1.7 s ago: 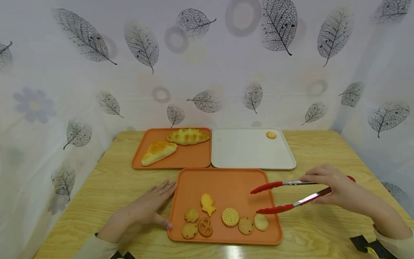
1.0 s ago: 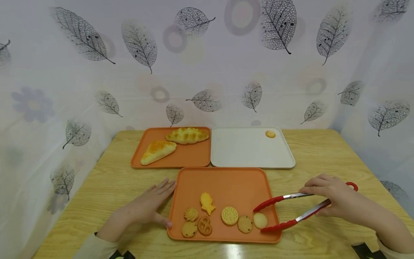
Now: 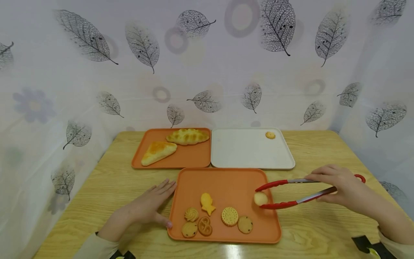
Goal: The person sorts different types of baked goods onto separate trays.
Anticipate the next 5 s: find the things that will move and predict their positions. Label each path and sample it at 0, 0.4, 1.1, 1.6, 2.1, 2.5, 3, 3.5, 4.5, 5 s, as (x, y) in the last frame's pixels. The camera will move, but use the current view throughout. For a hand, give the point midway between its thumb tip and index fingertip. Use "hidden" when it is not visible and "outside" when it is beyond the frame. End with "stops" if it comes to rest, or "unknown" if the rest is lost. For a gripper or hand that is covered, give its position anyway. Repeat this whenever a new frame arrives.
red-tipped metal tongs: (305, 190) (310, 175) (313, 158) (312, 157) (312, 156) (312, 156) (307, 156) (297, 171) (284, 200) (284, 200)
plain pale round cookie: (261, 199) (265, 177) (275, 154) stops
right hand: (310, 192) (317, 178) (323, 160) (322, 161) (320, 159) (322, 159) (314, 159) (303, 173) (286, 198) (284, 198)

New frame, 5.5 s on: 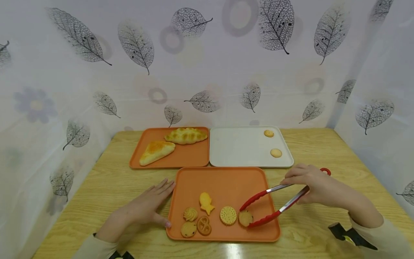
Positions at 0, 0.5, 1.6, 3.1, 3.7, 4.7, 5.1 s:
red-tipped metal tongs: (284, 197) (289, 179) (288, 146) (281, 133) (285, 138) (277, 174) (273, 193)
chocolate chip cookie: (246, 219) (247, 189) (253, 144) (254, 133) stops
right hand: (287, 195) (293, 179) (295, 149) (287, 135) (291, 140) (284, 175) (277, 193)

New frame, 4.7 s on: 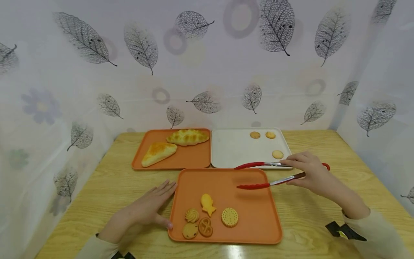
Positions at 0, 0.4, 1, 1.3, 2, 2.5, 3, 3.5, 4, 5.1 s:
red-tipped metal tongs: (277, 173) (272, 192) (268, 199) (268, 197) (275, 184) (287, 165) (293, 155) (293, 156) (293, 155) (260, 177)
round dotted sandwich biscuit: (230, 217) (230, 217) (230, 217) (232, 215) (237, 197) (249, 168) (261, 151) stops
right hand: (283, 175) (276, 192) (271, 198) (270, 197) (277, 185) (293, 167) (302, 158) (300, 159) (299, 158) (267, 179)

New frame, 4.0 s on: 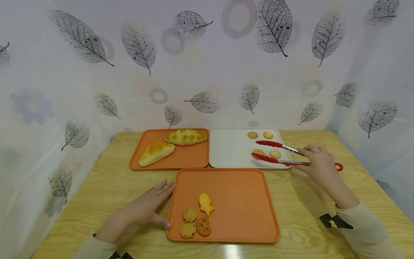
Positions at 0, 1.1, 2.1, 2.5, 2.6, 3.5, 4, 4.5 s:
red-tipped metal tongs: (290, 156) (257, 178) (240, 183) (240, 184) (240, 183) (249, 161) (260, 142) (264, 133)
yellow fish-shaped cracker: (206, 204) (206, 204) (206, 204) (203, 203) (203, 203) (210, 170) (223, 141) (231, 130)
right hand: (296, 159) (264, 181) (244, 180) (243, 180) (244, 180) (256, 162) (269, 145) (272, 136)

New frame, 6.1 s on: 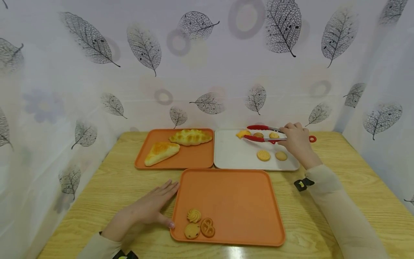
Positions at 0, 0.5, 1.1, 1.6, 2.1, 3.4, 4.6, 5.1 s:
red-tipped metal tongs: (274, 135) (275, 140) (269, 160) (259, 181) (251, 200) (247, 202) (269, 165) (278, 159)
brown pretzel-shaped cookie: (208, 227) (208, 227) (208, 227) (208, 227) (208, 227) (210, 220) (232, 166) (244, 155)
right hand: (280, 136) (282, 143) (275, 164) (266, 182) (258, 198) (251, 201) (277, 168) (285, 162)

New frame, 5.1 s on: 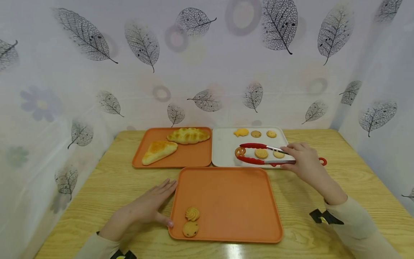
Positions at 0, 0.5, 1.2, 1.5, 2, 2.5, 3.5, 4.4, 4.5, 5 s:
red-tipped metal tongs: (274, 155) (279, 155) (278, 153) (273, 156) (258, 171) (245, 188) (226, 199) (235, 182) (237, 178) (250, 157)
swirled butter cookie: (192, 214) (192, 214) (192, 214) (192, 214) (192, 214) (192, 214) (192, 212) (199, 191) (202, 184) (217, 156)
right hand: (281, 159) (284, 158) (285, 156) (280, 159) (265, 173) (252, 187) (234, 199) (242, 182) (244, 178) (258, 159)

